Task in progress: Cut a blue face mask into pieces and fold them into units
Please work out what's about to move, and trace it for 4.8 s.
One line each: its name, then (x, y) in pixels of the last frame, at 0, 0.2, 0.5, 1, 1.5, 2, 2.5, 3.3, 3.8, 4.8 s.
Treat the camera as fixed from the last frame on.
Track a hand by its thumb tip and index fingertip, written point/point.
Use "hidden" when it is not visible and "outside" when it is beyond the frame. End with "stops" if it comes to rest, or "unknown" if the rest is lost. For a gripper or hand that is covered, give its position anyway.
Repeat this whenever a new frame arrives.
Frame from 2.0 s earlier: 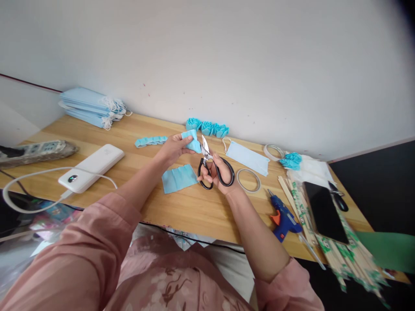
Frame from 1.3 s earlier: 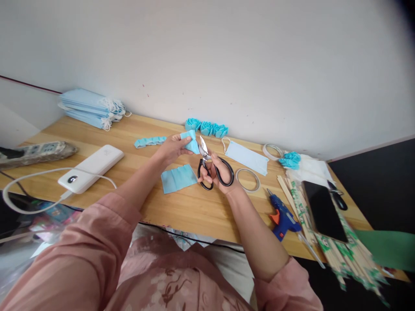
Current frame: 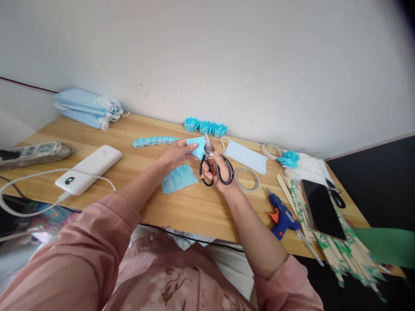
black-handled scissors: (212, 162) (212, 161) (212, 161) (212, 161) (214, 158) (215, 158) (218, 174) stops
blue face mask piece: (197, 147) (197, 146) (197, 147) (197, 146) (195, 144) (188, 135) (196, 143) (201, 145) (202, 154) (201, 151)
left hand: (201, 145)/(201, 148) (201, 145)/(201, 148) (201, 144)/(202, 147) (200, 144)/(201, 147) (198, 141)/(196, 145) (189, 130)/(189, 133) (201, 140)/(200, 143) (194, 132)/(195, 141) (205, 153)/(196, 158) (204, 147)/(198, 150)
right hand: (215, 149)/(201, 144) (216, 149)/(204, 141) (214, 150)/(205, 140) (213, 149)/(204, 141) (218, 146)/(206, 150) (213, 159)/(216, 148) (197, 149)/(199, 147) (203, 148)/(208, 157) (208, 147)/(209, 138) (246, 135)/(238, 142)

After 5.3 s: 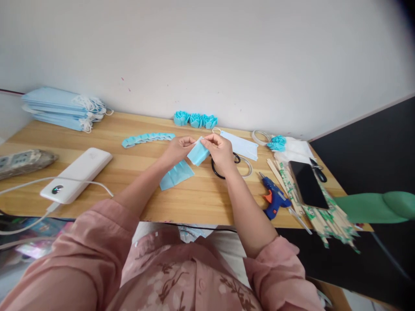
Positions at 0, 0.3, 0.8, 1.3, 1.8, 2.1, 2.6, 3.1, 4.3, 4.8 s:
blue face mask piece: (198, 152) (197, 153) (203, 146) (197, 144) (194, 142) (195, 141) (196, 141) (190, 147) (192, 147) (194, 146)
left hand: (203, 144)/(197, 149) (201, 142)/(197, 150) (200, 146)/(196, 148) (200, 142)/(194, 145) (194, 137)/(190, 140) (194, 137)/(190, 139) (192, 137)/(191, 136) (184, 140)/(186, 140) (192, 137)/(189, 144) (184, 127)/(186, 134)
right hand: (202, 140)/(202, 143) (201, 140)/(203, 143) (212, 134)/(212, 128) (199, 140)/(200, 128) (200, 143)/(201, 130) (201, 142)/(202, 130) (202, 139)/(202, 132) (208, 138)/(203, 137) (197, 145)/(196, 153) (202, 143)/(202, 150)

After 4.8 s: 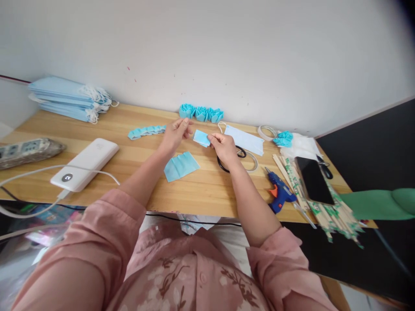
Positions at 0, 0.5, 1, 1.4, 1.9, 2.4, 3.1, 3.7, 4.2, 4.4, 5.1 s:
blue face mask piece: (202, 138) (203, 138) (193, 129) (194, 128) (198, 143) stops
blue face mask piece: (182, 166) (182, 166) (182, 166) (186, 164) (228, 122) (192, 129) (193, 131) (203, 134) (206, 133) stops
left hand: (191, 118)/(193, 126) (198, 136)/(201, 130) (189, 123)/(187, 128) (189, 123)/(186, 129) (199, 123)/(199, 133) (192, 129)/(195, 126) (193, 128)/(197, 125) (204, 130)/(206, 130) (208, 132)/(210, 132) (209, 132)/(210, 133) (208, 130)/(205, 132)
right hand: (208, 136)/(208, 143) (208, 135)/(208, 144) (199, 143)/(206, 152) (195, 157)/(197, 157) (232, 124)/(241, 106) (207, 142)/(199, 122) (207, 139)/(201, 137) (210, 133)/(209, 136) (215, 131)/(214, 132) (215, 131)/(214, 133) (214, 131)/(212, 129)

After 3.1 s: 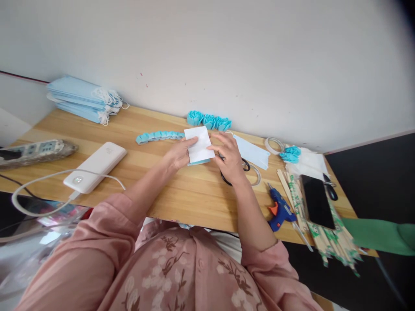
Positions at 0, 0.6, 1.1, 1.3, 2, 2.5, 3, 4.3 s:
blue face mask piece: (199, 144) (208, 148) (211, 149) (211, 149) (212, 150) (213, 149) (213, 149) (210, 145)
left hand: (199, 139)/(203, 136) (209, 143)/(212, 142) (214, 147)/(216, 145) (214, 147)/(215, 147) (213, 145)/(210, 145) (211, 145)/(209, 147) (211, 145)/(209, 148) (206, 143)/(203, 143)
right hand: (212, 152)/(206, 150) (216, 147)/(214, 149) (220, 145)/(219, 146) (221, 145)/(219, 147) (220, 145)/(217, 143) (220, 145)/(218, 143) (221, 145)/(219, 146) (216, 151)/(219, 132)

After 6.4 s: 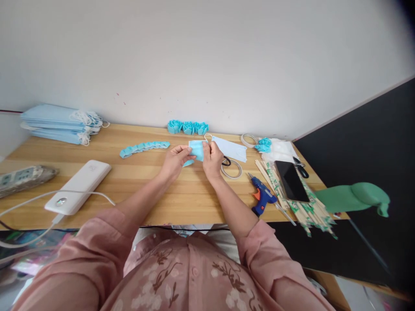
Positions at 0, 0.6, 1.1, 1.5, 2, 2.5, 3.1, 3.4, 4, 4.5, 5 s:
blue face mask piece: (197, 149) (196, 150) (198, 159) (202, 154) (194, 162) (191, 147) (187, 148) (186, 146) (193, 153) (187, 148) (188, 148)
left hand: (194, 148)/(190, 150) (193, 148)/(189, 151) (198, 154)/(195, 156) (196, 155)/(195, 158) (195, 155)/(193, 158) (191, 146)/(187, 151) (186, 144)/(180, 149) (185, 143)/(181, 145) (196, 152)/(192, 151) (189, 146)/(185, 148) (190, 145)/(186, 148)
right hand: (205, 142)/(208, 153) (208, 140)/(206, 149) (197, 147)/(196, 151) (206, 141)/(205, 146) (193, 150)/(193, 153) (190, 151)/(189, 143) (194, 150)/(196, 152) (193, 149)/(194, 152) (195, 147)/(198, 152) (197, 144)/(195, 153) (200, 142)/(198, 146)

